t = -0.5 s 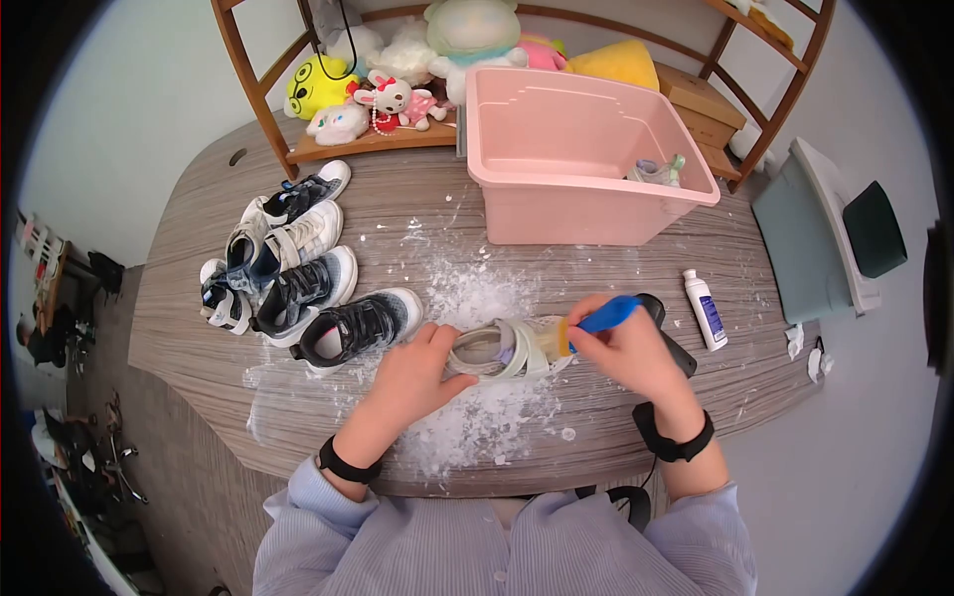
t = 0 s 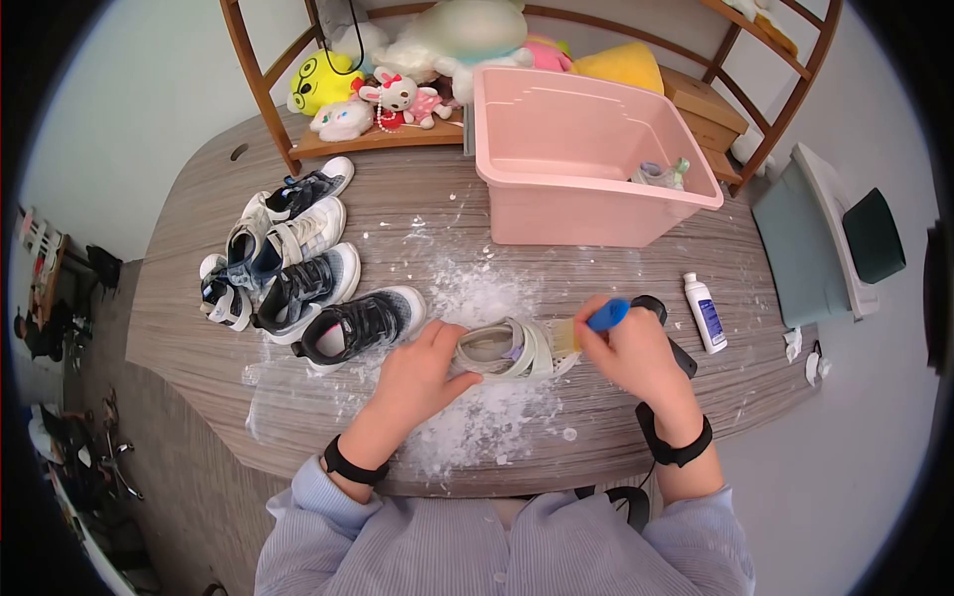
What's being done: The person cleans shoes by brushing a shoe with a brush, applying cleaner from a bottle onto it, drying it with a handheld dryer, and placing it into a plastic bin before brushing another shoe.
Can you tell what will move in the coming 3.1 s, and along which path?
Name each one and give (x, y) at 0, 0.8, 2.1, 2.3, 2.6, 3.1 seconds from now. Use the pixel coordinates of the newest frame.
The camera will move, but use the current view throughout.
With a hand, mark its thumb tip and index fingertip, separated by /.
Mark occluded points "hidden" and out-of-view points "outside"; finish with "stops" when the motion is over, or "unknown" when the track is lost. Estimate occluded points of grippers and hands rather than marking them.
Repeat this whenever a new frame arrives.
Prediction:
white strapped shoe with perforated toe: (517, 349) (537, 363) stops
blue-handled brush: (596, 322) (654, 309) (651, 337) (609, 389) (649, 334) (621, 323)
left hand: (477, 380)/(461, 337) (472, 382)/(483, 375) (484, 365)/(486, 355) unknown
right hand: (582, 330)/(588, 329) (627, 315)/(632, 318) (628, 348)/(629, 342) (597, 386)/(590, 379) (625, 339)/(625, 330) (611, 320)/(613, 321)

